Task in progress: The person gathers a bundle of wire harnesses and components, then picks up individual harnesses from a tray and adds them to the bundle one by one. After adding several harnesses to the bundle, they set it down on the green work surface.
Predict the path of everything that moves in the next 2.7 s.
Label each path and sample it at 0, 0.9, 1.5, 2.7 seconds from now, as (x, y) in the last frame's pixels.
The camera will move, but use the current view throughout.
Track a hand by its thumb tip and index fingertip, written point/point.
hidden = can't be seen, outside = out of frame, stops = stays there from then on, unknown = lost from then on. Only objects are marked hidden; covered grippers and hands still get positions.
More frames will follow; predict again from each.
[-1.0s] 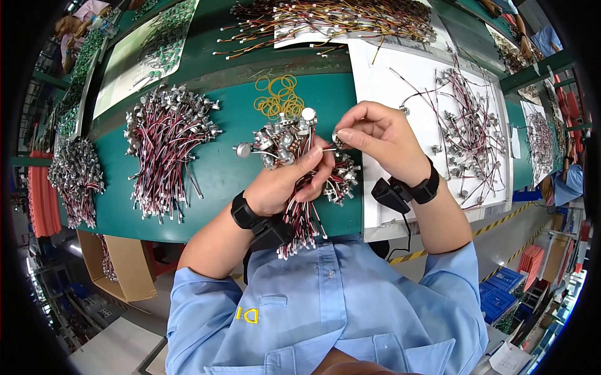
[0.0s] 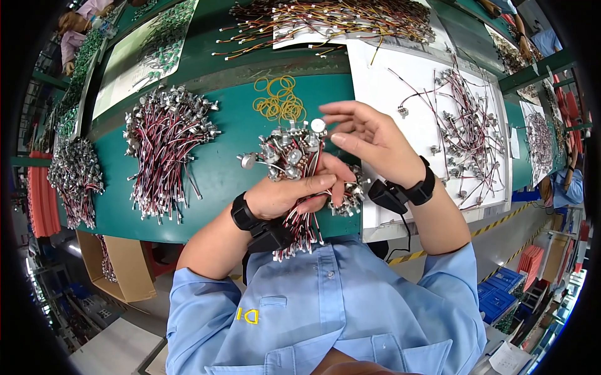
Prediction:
bundle of red, white and black wire harnesses with metal potentiometers: (297, 178) (284, 174) stops
left hand: (329, 169)/(346, 175) (320, 150)/(325, 159) (311, 137)/(324, 138) (315, 142)/(328, 147)
right hand: (335, 140)/(332, 130) (343, 154)/(341, 130) (349, 157)/(343, 127) (345, 166)/(347, 150)

